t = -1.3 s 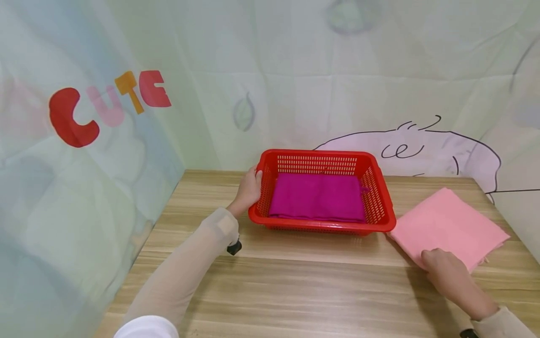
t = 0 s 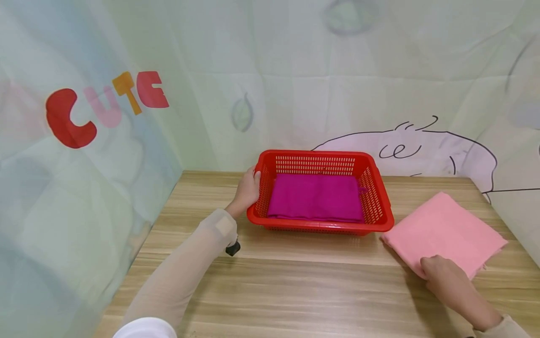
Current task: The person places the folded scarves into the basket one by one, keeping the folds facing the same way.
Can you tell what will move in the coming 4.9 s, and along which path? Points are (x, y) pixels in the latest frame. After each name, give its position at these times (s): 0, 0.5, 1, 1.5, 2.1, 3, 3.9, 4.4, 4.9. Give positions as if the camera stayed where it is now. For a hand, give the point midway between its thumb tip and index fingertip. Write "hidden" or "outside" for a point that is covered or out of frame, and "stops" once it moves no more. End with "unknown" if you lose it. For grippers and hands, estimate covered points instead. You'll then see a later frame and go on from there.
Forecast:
folded light pink scarf: (444, 236) (444, 238) (443, 240) (444, 243) (443, 246) (442, 252) (440, 256) (439, 258) (438, 261)
right hand: (415, 276) (415, 278) (413, 281) (412, 284) (408, 286) (402, 290) (397, 292) (392, 293) (389, 294)

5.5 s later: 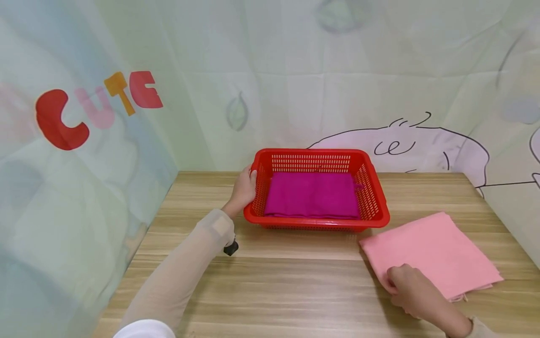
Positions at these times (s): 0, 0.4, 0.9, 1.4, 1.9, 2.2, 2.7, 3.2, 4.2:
folded light pink scarf: (430, 258) (429, 259) (426, 262) (423, 266) (421, 268) (419, 269) (416, 271) (411, 273) (400, 277)
right hand: (384, 292) (382, 293) (379, 294) (374, 295) (370, 296) (367, 296) (363, 297) (358, 297) (345, 299)

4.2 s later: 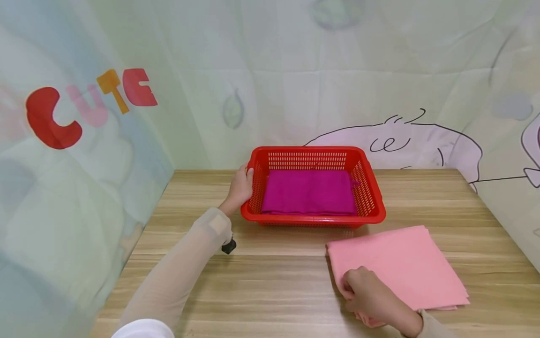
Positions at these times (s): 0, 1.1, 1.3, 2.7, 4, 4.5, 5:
folded light pink scarf: (397, 272) (386, 275) (383, 276) (363, 279) (340, 282) (334, 282) (331, 283)
right hand: (343, 295) (332, 298) (329, 298) (307, 302) (283, 306) (278, 306) (275, 306)

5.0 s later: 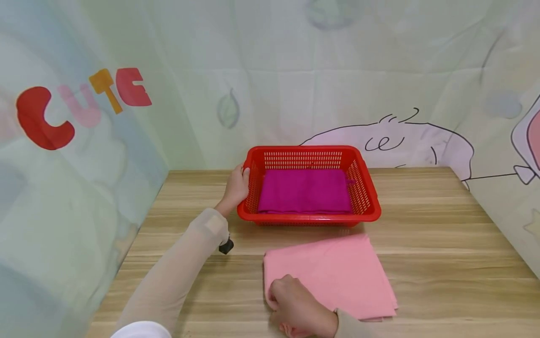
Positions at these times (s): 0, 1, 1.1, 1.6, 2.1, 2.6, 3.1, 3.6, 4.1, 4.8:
left hand: (238, 166) (237, 166) (237, 166) (235, 165) (230, 174) (227, 185) (227, 202) (236, 227) (247, 256) (258, 275)
right hand: (272, 305) (261, 309) (257, 310) (269, 302) (294, 288) (325, 280) (351, 267) (364, 262) (363, 271) (363, 273)

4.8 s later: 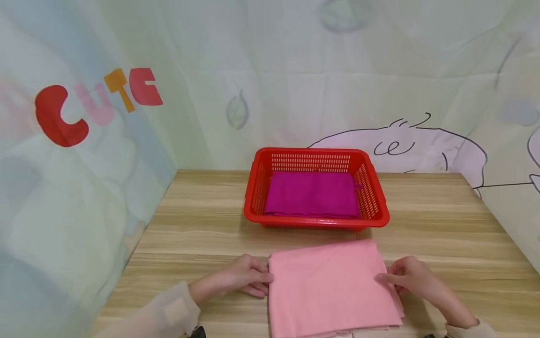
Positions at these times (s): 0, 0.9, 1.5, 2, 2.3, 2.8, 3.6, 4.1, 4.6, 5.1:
folded light pink scarf: (332, 286) (333, 287) (333, 287) (333, 286) (333, 286) (334, 287) (337, 287) (337, 285) (337, 280) (336, 271)
left hand: (264, 277) (271, 288) (272, 289) (272, 288) (272, 287) (271, 284) (271, 279) (270, 278) (266, 271) (266, 263)
right hand: (369, 278) (367, 284) (365, 284) (365, 284) (366, 283) (369, 282) (376, 282) (380, 280) (382, 276) (381, 268)

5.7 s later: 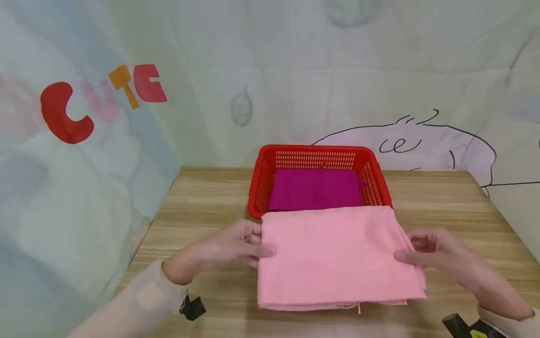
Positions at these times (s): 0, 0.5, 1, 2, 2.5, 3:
folded light pink scarf: (337, 256) (335, 244) (335, 230) (332, 202) (328, 192) (327, 184)
left hand: (267, 248) (266, 235) (267, 222) (268, 194) (268, 182) (269, 175)
right hand: (383, 253) (380, 240) (378, 226) (367, 200) (362, 191) (361, 183)

